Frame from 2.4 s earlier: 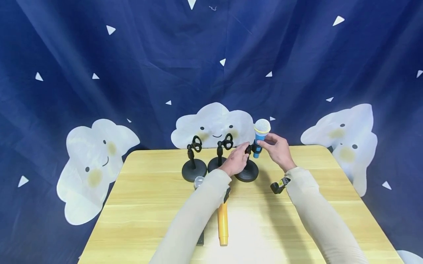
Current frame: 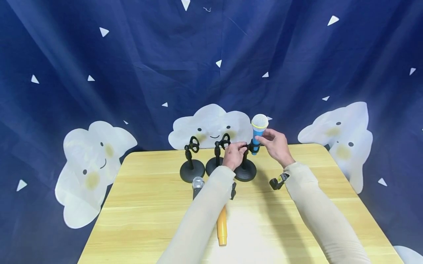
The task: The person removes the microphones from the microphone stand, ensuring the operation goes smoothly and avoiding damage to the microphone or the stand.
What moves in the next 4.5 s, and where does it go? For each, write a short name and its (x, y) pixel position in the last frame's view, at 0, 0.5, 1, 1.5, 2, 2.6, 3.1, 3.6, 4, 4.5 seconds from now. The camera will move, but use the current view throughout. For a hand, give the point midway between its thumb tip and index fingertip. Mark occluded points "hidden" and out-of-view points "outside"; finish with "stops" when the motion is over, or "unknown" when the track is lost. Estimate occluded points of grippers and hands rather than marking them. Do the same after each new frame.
blue toy microphone with white head: (258, 133) (258, 133) (258, 132) (259, 131) (258, 130) (259, 129) (259, 128) stops

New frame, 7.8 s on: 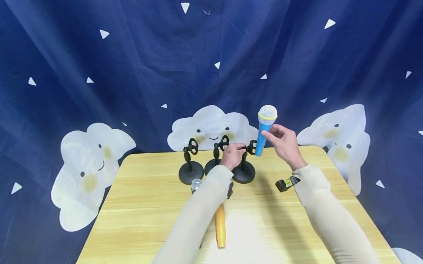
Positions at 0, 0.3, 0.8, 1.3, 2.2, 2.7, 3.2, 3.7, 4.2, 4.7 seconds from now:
blue toy microphone with white head: (264, 129) (264, 132) (262, 135) (262, 139) (261, 147) (259, 153) (257, 158) (255, 162) (253, 166) (252, 170)
left hand: (244, 146) (244, 146) (244, 145) (244, 148) (242, 158) (239, 166) (235, 171) (228, 171) (219, 173) (211, 173)
right hand: (264, 132) (263, 134) (262, 137) (261, 138) (260, 145) (258, 151) (257, 155) (255, 159) (253, 163) (252, 167)

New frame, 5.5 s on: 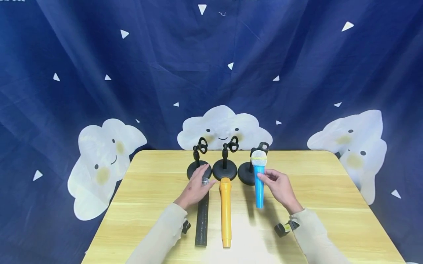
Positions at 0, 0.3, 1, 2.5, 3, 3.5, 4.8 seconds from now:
blue toy microphone with white head: (259, 177) (259, 179) (257, 184) (251, 195) (249, 201) (247, 204) (246, 207)
left hand: (211, 172) (208, 172) (200, 173) unknown
right hand: (259, 174) (258, 176) (256, 180) (250, 193) (248, 199) (247, 203) (245, 205)

